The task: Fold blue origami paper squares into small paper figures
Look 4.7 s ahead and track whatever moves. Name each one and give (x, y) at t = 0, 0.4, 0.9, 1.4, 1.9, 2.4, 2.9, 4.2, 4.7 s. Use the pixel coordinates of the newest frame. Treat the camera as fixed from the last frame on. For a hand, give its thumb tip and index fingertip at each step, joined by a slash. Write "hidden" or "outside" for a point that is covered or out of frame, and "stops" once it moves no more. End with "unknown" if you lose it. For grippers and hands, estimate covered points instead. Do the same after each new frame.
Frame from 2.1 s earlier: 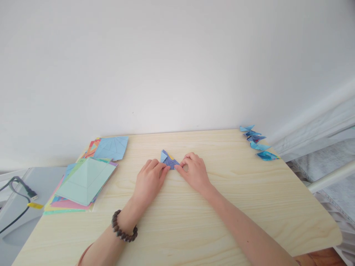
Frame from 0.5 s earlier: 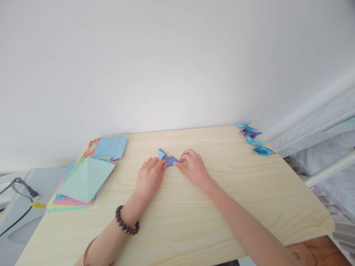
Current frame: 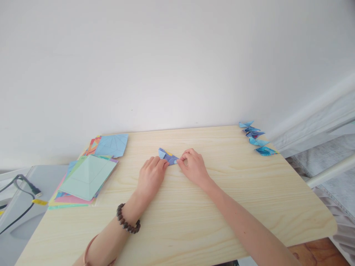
left hand: (168, 164)/(166, 166) (168, 163)/(166, 166) (167, 167)/(171, 163) (163, 173)/(172, 165) (163, 177)/(172, 166) (160, 178)/(171, 166) (169, 177)/(173, 169) (172, 183)/(172, 168) (173, 183)/(172, 167)

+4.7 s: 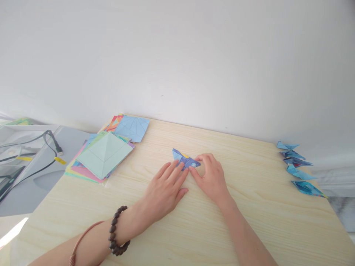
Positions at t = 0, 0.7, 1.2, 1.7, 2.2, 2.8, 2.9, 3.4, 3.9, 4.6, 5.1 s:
folded blue patterned origami paper: (186, 161) (185, 160) (184, 162) (185, 169) (184, 173) (183, 178) stops
left hand: (187, 189)/(189, 170) (187, 189)/(189, 171) (186, 187)/(190, 173) (177, 167)/(180, 158) (178, 168)/(181, 167) (178, 169)/(180, 171) (178, 169)/(180, 171) (173, 172)/(179, 173) (166, 173)/(178, 178) (159, 183)/(177, 176) (161, 188)/(177, 176)
right hand: (195, 168)/(197, 161) (202, 165)/(199, 159) (202, 165)/(199, 159) (195, 170)/(192, 163) (194, 171)/(190, 168) (190, 174)/(189, 173) (190, 173)/(188, 172) (196, 175)/(191, 175) (198, 178)/(190, 177) (200, 186)/(191, 177) (194, 188)/(185, 173)

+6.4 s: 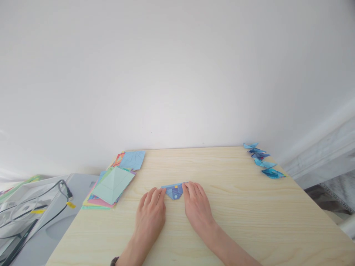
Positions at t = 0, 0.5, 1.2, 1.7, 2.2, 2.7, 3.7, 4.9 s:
folded blue patterned origami paper: (174, 191) (176, 178) (180, 183) (179, 185) (179, 186) (182, 182) (181, 182) (180, 178)
left hand: (160, 201)/(167, 191) (170, 178)/(171, 170) (176, 182)/(179, 178) (177, 184)/(175, 178) (177, 183)/(176, 178) (168, 178)/(167, 172) (168, 180)/(172, 177) (174, 186)/(177, 184)
right hand: (190, 194)/(182, 186) (183, 185)/(183, 174) (185, 179)/(186, 177) (185, 182)/(185, 183) (183, 185)/(183, 184) (189, 180)/(188, 182) (189, 180)/(187, 182) (189, 182)/(185, 182)

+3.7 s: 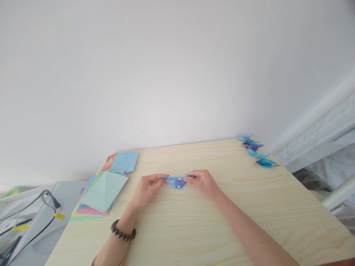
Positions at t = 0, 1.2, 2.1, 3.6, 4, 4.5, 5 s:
left hand: (164, 180)/(168, 177) (170, 185)/(174, 183) (167, 184)/(167, 185) (167, 181)/(165, 186) stops
right hand: (186, 179)/(184, 181) (186, 180)/(182, 180) (188, 179)/(188, 180) (191, 176)/(192, 180) stops

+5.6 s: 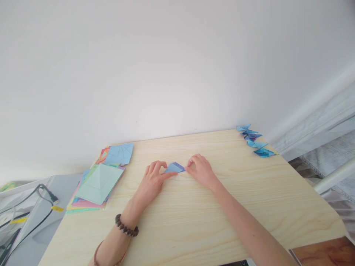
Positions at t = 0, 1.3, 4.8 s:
right hand: (188, 168)/(189, 167) (185, 172)/(179, 175) (177, 181)/(173, 175)

